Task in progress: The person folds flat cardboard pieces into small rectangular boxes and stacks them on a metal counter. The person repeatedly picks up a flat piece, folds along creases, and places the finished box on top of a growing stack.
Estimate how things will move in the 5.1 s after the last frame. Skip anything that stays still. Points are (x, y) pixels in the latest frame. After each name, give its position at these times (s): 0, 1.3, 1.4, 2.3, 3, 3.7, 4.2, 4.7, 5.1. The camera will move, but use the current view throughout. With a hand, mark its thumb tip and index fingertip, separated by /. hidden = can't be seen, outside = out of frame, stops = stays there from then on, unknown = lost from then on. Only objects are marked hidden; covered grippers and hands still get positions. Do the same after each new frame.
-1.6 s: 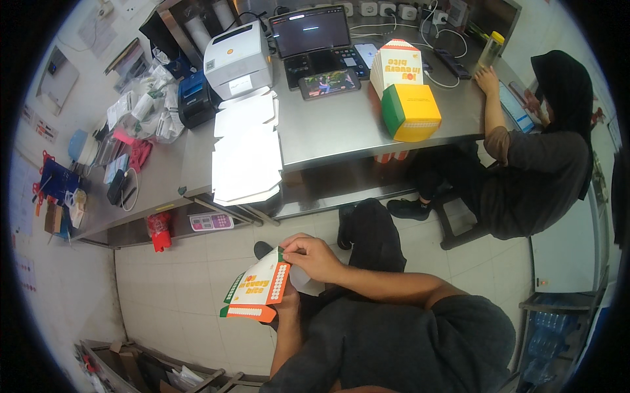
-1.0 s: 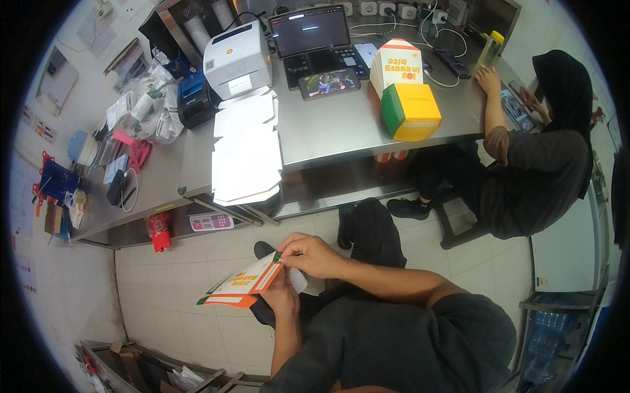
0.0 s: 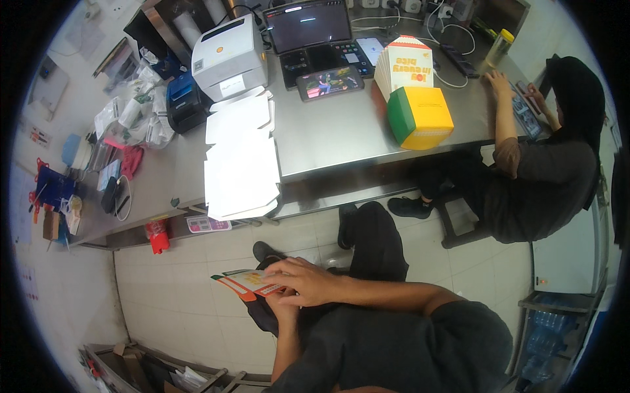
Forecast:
printed cardboard burger box: (260, 282) (254, 264) (259, 268) (258, 274) (251, 282) (262, 273) (247, 258) (240, 274) (240, 289)
left hand: (292, 279)/(284, 271) (255, 267)/(253, 265) (255, 269)/(253, 267) (256, 274)/(252, 267) (256, 280)/(249, 268) (269, 281)/(262, 273) (282, 300)/(282, 296) (280, 289)/(267, 278) (266, 267)/(264, 268)
right hand: (282, 296)/(267, 280) (266, 266)/(261, 260) (266, 267)/(261, 263) (267, 275)/(263, 272) (267, 284)/(263, 277) (277, 276)/(275, 263) (272, 259)/(276, 258) (276, 262)/(273, 262) (280, 258)/(274, 250)

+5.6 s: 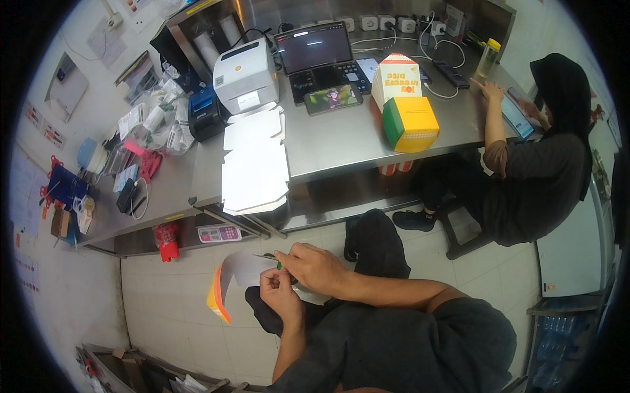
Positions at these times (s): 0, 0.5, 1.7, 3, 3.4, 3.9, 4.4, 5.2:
printed cardboard burger box: (241, 273) (235, 261) (241, 268) (263, 251) (268, 261) (268, 267) (293, 285) (296, 285)
left hand: (281, 267)/(281, 271) (281, 264)/(280, 261) (273, 270)/(270, 266) (300, 286)/(297, 277) (296, 281)/(290, 277) (294, 268)/(282, 256) (291, 272)/(291, 271) (288, 273)/(287, 268)
right hand: (289, 268)/(279, 254) (287, 258)/(288, 253) (283, 268)/(284, 266) (291, 249)/(282, 237) (296, 241)/(289, 237) (296, 252)/(287, 248) (300, 269)/(300, 267) (295, 269)/(294, 269)

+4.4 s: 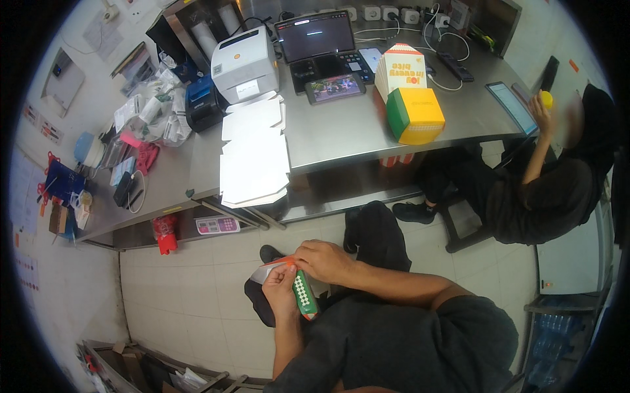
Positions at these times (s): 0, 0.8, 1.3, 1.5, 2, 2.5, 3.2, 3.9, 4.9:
printed cardboard burger box: (293, 279) (296, 279) (290, 276) (289, 276) (287, 268) (287, 275) (296, 280) (293, 279) (268, 264)
left hand: (291, 265)/(291, 264) (288, 266)/(287, 261) (281, 269)/(280, 259) (282, 269)/(280, 262) (301, 268)/(287, 258) (269, 259)/(266, 253) (279, 258)/(276, 255) (274, 261)/(269, 256) (283, 276)/(272, 268)
right hand: (300, 263)/(301, 261) (295, 262)/(294, 262) (292, 267)/(293, 265) (292, 269)/(292, 263) (287, 267)/(274, 252) (288, 258)/(283, 249) (289, 248)/(284, 243) (284, 261)/(279, 257) (287, 272)/(282, 251)

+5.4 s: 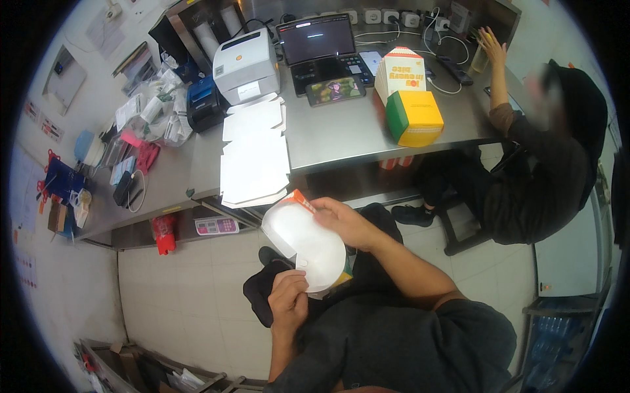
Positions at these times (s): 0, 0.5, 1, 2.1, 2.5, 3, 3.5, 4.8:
printed cardboard burger box: (307, 246) (302, 275) (302, 282) (312, 281) (310, 271) (297, 271) (280, 269) (395, 105)
left hand: (301, 287)/(305, 288) (243, 258)/(266, 241) (265, 253)/(277, 249) (276, 249)/(286, 246) (291, 259)/(293, 251) (285, 263)/(278, 252) (272, 276)/(282, 271) (298, 265)/(288, 244)
right hand: (313, 211)/(307, 210) (298, 241)/(288, 229) (290, 241)/(281, 252) (295, 237)/(299, 244) (299, 227)/(301, 238) (303, 254)/(299, 252) (301, 270)/(285, 246) (409, 107)/(403, 94)

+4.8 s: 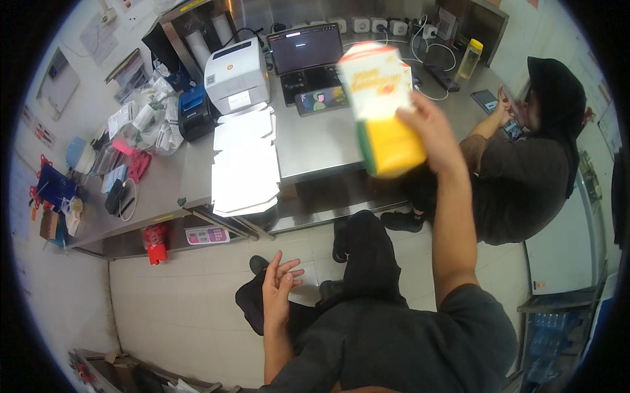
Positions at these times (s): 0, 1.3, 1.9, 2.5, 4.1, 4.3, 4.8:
printed cardboard burger box: (382, 113) (387, 120) (394, 104) stops
printed cardboard burger box: (246, 160) (246, 160) (246, 160) (245, 156) (235, 203) (262, 247) (219, 262)
left hand: (290, 272)/(280, 252) (288, 272)/(287, 258) (260, 221)/(255, 203) (245, 202)/(246, 188) (270, 256)/(271, 254) (273, 256)/(274, 255) (282, 262)/(276, 254)
right hand: (396, 115)/(390, 102) (372, 95)/(376, 97) (376, 125)/(372, 123) (330, 245)/(328, 247) (288, 247)/(281, 239) (287, 255)/(285, 248) (284, 252)/(282, 252)

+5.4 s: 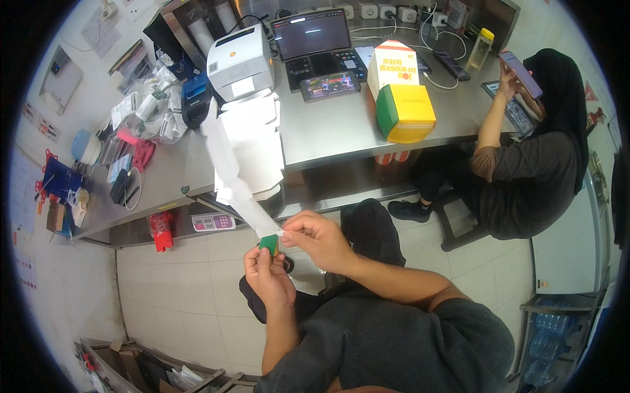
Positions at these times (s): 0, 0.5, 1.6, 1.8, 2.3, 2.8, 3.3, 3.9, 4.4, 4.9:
printed cardboard burger box: (236, 187) (228, 222) (201, 249) (206, 253) (232, 264) (249, 274) (251, 280) (247, 276) (248, 280) (249, 269)
left hand: (263, 251)/(262, 247) (269, 250)/(271, 247) (259, 260)/(251, 247) (258, 270)/(252, 260) (285, 286)/(275, 278) (252, 270)/(252, 262) (269, 267)/(261, 257) (267, 265)/(259, 256) (263, 270)/(251, 256) (282, 262)/(273, 254)
right hand: (286, 236)/(283, 235) (284, 245)/(281, 242) (273, 260)/(273, 254) (269, 268)/(268, 261) (268, 286)/(255, 269) (278, 265)/(272, 261) (278, 257)/(276, 255) (278, 259)/(277, 258) (279, 261)/(280, 259) (280, 274)/(268, 254)

